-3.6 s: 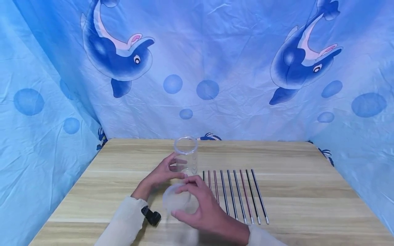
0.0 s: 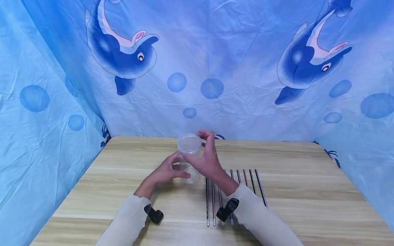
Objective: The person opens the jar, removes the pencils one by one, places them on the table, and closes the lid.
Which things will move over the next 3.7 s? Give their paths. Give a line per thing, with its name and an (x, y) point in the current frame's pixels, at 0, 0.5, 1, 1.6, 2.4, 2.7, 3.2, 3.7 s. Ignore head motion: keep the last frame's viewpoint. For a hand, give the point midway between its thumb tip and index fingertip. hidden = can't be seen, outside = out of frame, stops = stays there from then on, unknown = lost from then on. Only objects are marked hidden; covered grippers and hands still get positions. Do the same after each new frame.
right hand: (188, 143) (192, 139) (189, 141) (193, 140) (193, 137) (195, 138) (191, 138) (191, 145)

